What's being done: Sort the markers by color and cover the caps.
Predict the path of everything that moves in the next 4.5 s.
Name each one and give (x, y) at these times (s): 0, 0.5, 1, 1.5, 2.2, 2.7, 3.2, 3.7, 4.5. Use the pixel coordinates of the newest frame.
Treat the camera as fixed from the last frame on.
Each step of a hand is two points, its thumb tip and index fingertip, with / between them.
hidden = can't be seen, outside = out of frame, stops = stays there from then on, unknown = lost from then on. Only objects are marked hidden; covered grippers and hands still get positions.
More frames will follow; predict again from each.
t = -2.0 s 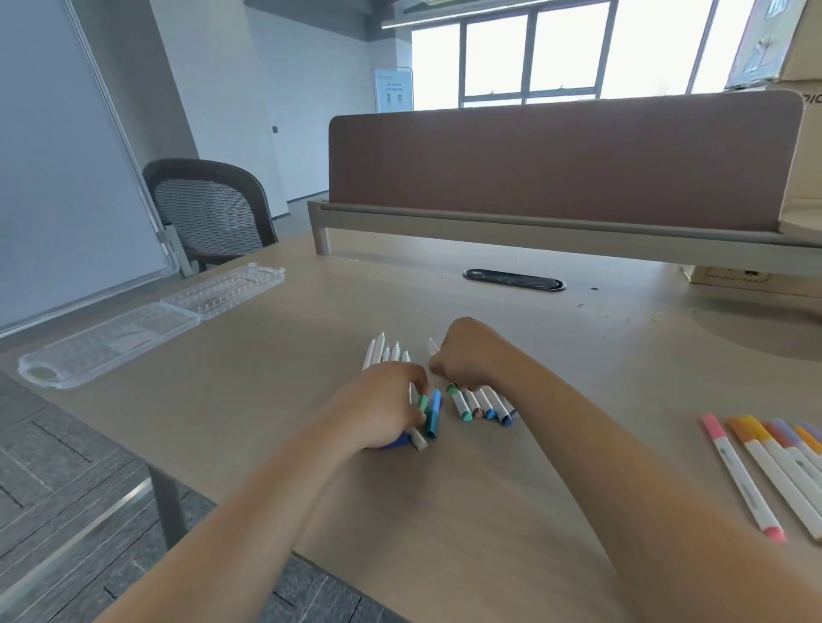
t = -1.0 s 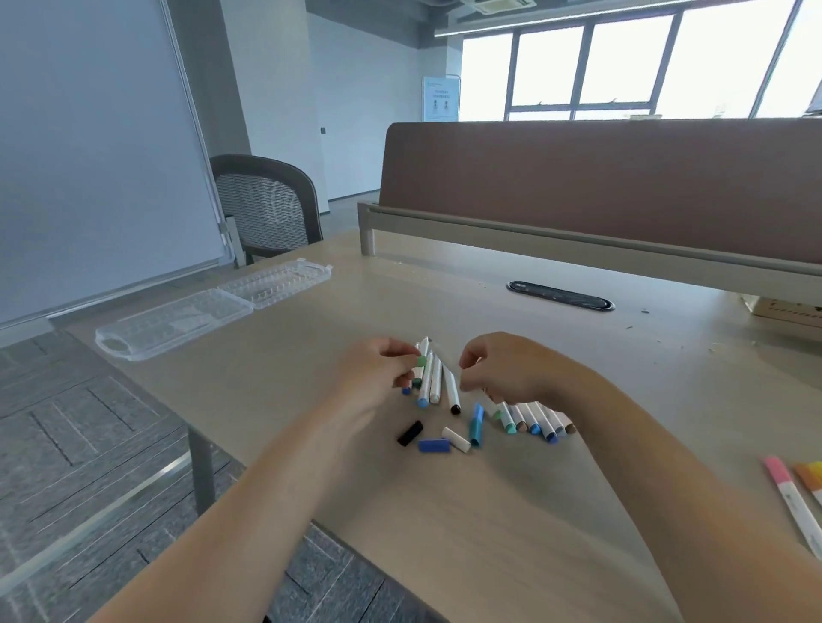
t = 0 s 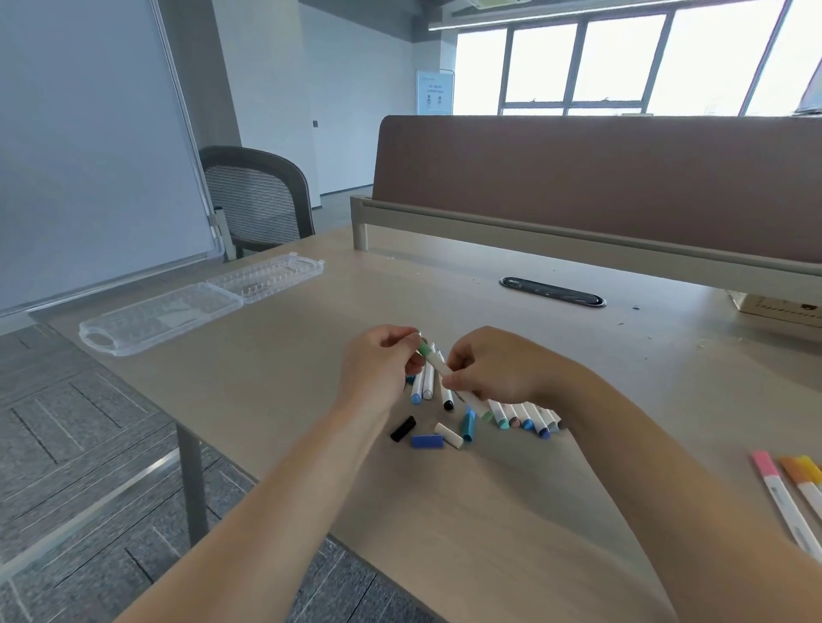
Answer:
white marker with green end: (456, 383) (486, 394) (490, 414) stops
green marker cap: (424, 349) (473, 360) hidden hidden hidden hidden (473, 361) stops
white marker with black end: (444, 383) (444, 383) (444, 383) (437, 366) (436, 394) (444, 384) (479, 386) (470, 409) (470, 409)
black marker cap: (403, 429) (403, 429) (403, 429) (406, 413) (396, 358) (412, 357) (461, 350) (450, 362) (450, 362)
white marker with gray end: (429, 376) (429, 376) (429, 376) (429, 376) (429, 376) (429, 376) (429, 376) (429, 376) (445, 360)
left hand: (409, 337)/(418, 333) (421, 362)/(425, 366) (415, 399)/(400, 401) (403, 410)/(390, 420) (383, 357)/(396, 356) (400, 348)/(416, 346) (418, 365)/(426, 369) (410, 369)/(415, 375) (450, 420)/(440, 409)
right hand: (445, 376)/(455, 386) (486, 383)/(494, 379) (471, 367)/(466, 370) (454, 370)/(456, 368) (430, 396)/(434, 396) (436, 378)/(444, 391) (479, 380)/(490, 381) (466, 367)/(464, 375) (454, 363)/(460, 366)

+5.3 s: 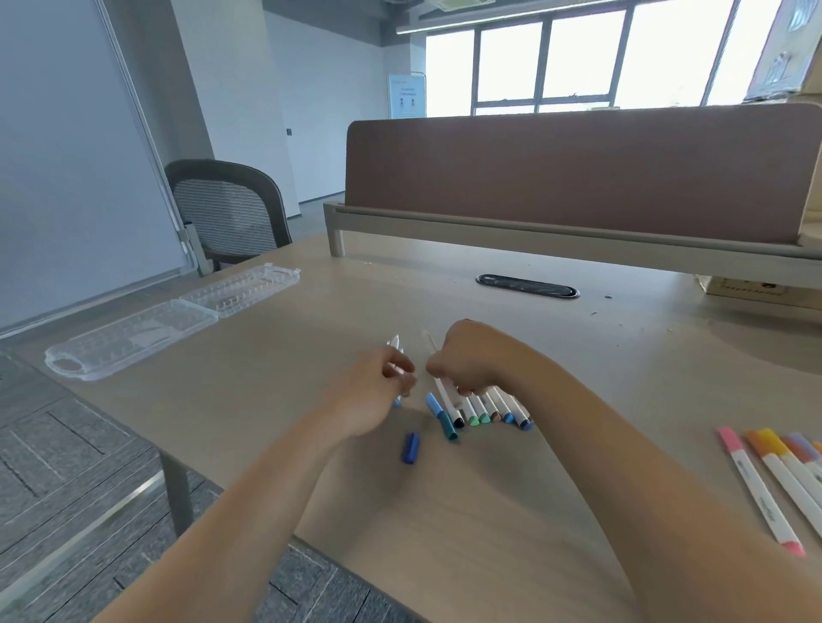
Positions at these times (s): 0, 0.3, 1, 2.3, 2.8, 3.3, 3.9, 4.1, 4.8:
white marker with gray end: (439, 366) (420, 398) (421, 401) (456, 407) stops
gray marker cap: (399, 370) (378, 355) (390, 359) (437, 361) hidden hidden hidden hidden hidden
white marker with light blue end: (398, 379) (398, 379) (398, 379) (398, 379) (398, 387) (418, 361) (446, 360) (446, 357) (420, 392)
light blue marker cap: (434, 403) (434, 403) (434, 403) (434, 403) (434, 403) (434, 403) (431, 396) (427, 390) (374, 352)
left hand: (414, 374)/(416, 373) (372, 349)/(372, 340) (383, 340)/(382, 343) (379, 363)/(395, 361) (350, 364)/(363, 367) (394, 379)/(396, 379) (442, 405)/(425, 391) (424, 403)/(425, 389) (366, 353)/(374, 351)
right hand: (435, 366)/(448, 374) (416, 390)/(421, 395) (409, 390)/(420, 398) (472, 373)/(469, 374) (395, 378)/(399, 381) (432, 368)/(436, 376) (438, 370)/(448, 374) (438, 367)/(447, 372) (415, 382)/(421, 386)

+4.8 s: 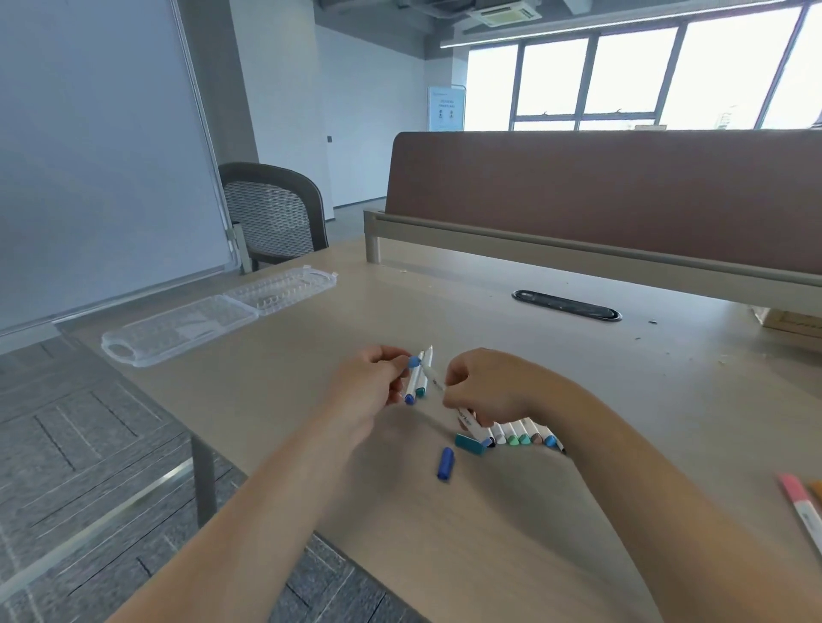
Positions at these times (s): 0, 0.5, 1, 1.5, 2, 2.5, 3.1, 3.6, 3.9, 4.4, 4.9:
white marker with light blue end: (459, 407) (463, 414) (464, 405) (473, 410) (464, 411) (469, 423) stops
light blue marker cap: (414, 362) (415, 376) (419, 362) (458, 376) (453, 376) hidden hidden hidden hidden hidden (456, 374)
white marker with dark blue end: (414, 380) (414, 380) (414, 380) (414, 380) (414, 380) (402, 377) (388, 363) (411, 394) (420, 402) (426, 385) (463, 404)
dark blue marker cap: (446, 464) (446, 464) (446, 464) (446, 464) (444, 471) (416, 444) (386, 415) (376, 370) (384, 373) (397, 356) (448, 373)
left hand: (403, 362)/(412, 361) (405, 367)/(412, 357) (402, 370)/(418, 356) (411, 395)/(421, 397) (461, 452)/(430, 434) (420, 427)/(401, 408) (385, 412)/(372, 415) (362, 375)/(373, 370) (369, 375)/(381, 371) (379, 349)/(392, 344) (442, 406)/(444, 406)
right hand: (453, 396)/(457, 400) (447, 402)/(446, 404) (440, 385)/(449, 397) (471, 392)/(475, 392) (453, 378)/(461, 385) (427, 368)/(425, 373) (402, 370)/(412, 372) (431, 393)/(423, 391) (431, 399)/(424, 399) (422, 381)/(426, 392) (465, 389)/(473, 390)

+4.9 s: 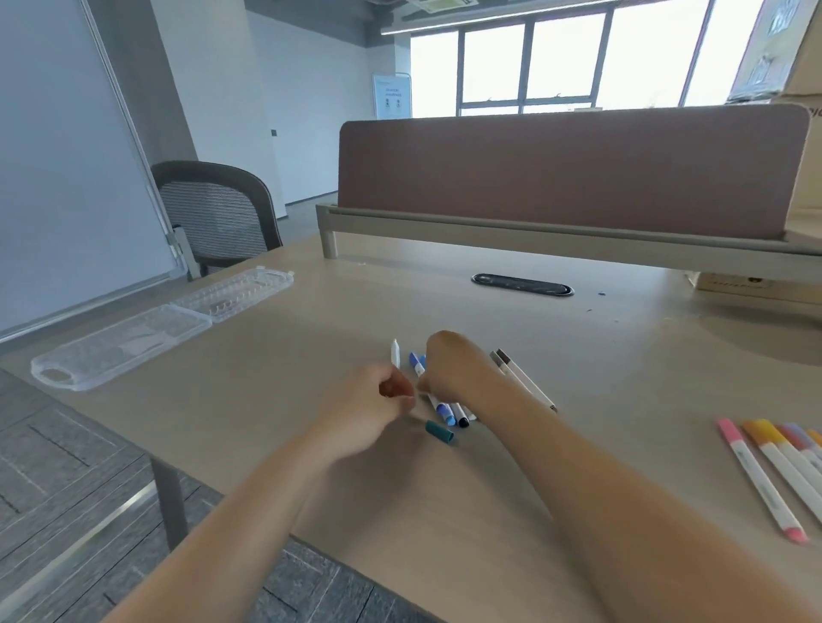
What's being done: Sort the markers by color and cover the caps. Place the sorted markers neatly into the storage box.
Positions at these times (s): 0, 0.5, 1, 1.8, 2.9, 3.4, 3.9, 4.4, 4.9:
white marker with teal end: (396, 356) (396, 356) (396, 356) (385, 362) (391, 383) (416, 391) (420, 398) stops
teal marker cap: (439, 432) (445, 436) (406, 402) (347, 371) (359, 364) (408, 362) hidden hidden hidden
left hand: (412, 395)/(413, 394) (441, 431)/(440, 421) (406, 402)/(403, 403) (334, 372)/(347, 368) (352, 365)/(353, 352) (366, 375)/(371, 376) (266, 351)/(275, 345) (145, 323)/(151, 324) (174, 343)/(179, 346)
right hand: (433, 375)/(441, 375) (443, 367)/(449, 366) (433, 361)/(446, 365) (388, 363)/(405, 369) (381, 383)/(394, 390) (418, 387)/(421, 384) (311, 341)/(326, 349) (219, 322)/(221, 320) (262, 313)/(253, 311)

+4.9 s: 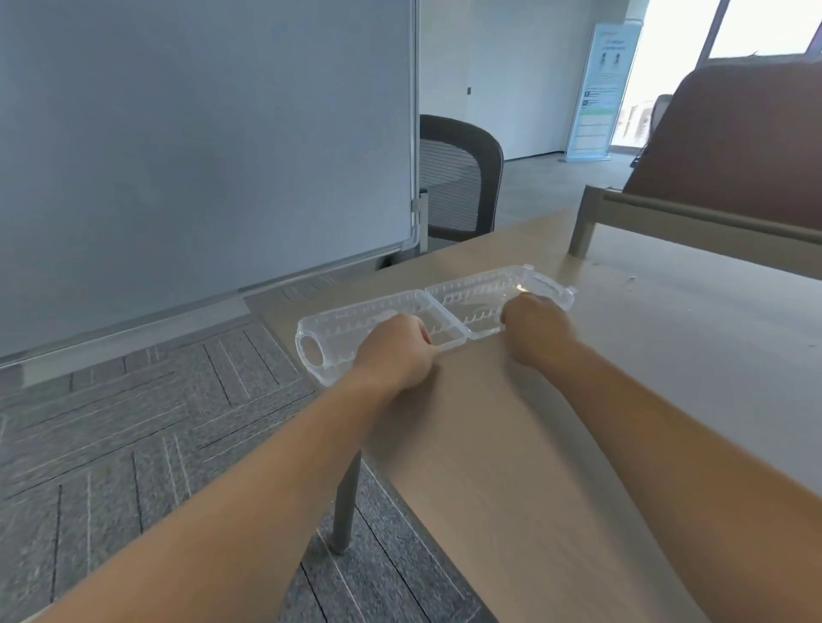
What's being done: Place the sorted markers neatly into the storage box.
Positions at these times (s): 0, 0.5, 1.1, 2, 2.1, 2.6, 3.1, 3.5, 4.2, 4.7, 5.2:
clear plastic storage box: (444, 317) (582, 362) hidden hidden hidden hidden hidden hidden hidden hidden hidden
left hand: (429, 347)/(432, 351) (522, 403)/(518, 411) unknown
right hand: (522, 328)/(507, 320) (699, 398)/(678, 393) unknown

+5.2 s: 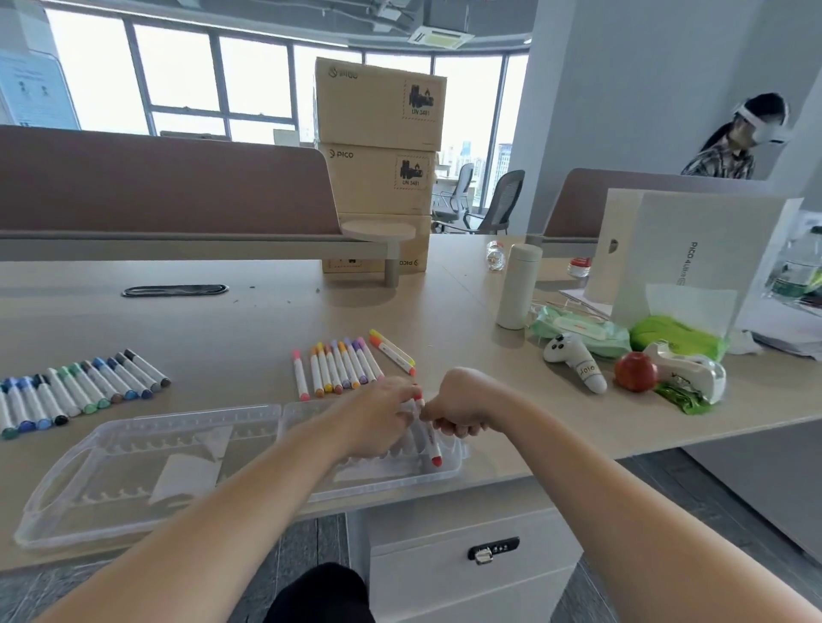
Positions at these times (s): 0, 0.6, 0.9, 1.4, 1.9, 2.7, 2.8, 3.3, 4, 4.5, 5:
white marker with orange cap: (393, 356) (393, 356) (393, 356) (393, 356) (393, 356) (399, 367) (405, 377) (421, 425) (417, 434) stops
left hand: (408, 408)/(424, 394) (437, 437)/(424, 392) (441, 444)/(423, 403) (447, 454)/(426, 419) (397, 376)/(393, 370) (373, 369)/(363, 387) (384, 379)/(377, 393) (385, 432)/(398, 419) (436, 456)/(424, 404) (437, 461)/(414, 417) (316, 359)/(317, 369)
right hand: (429, 414)/(449, 425) (426, 426)/(443, 430) (426, 427)/(440, 429) (425, 427)/(434, 427) (417, 364)/(418, 365) (399, 366)/(407, 368) (404, 374)/(414, 381) (428, 426)/(441, 430) (421, 429)/(438, 434) (423, 430)/(434, 433) (354, 377)/(362, 379)

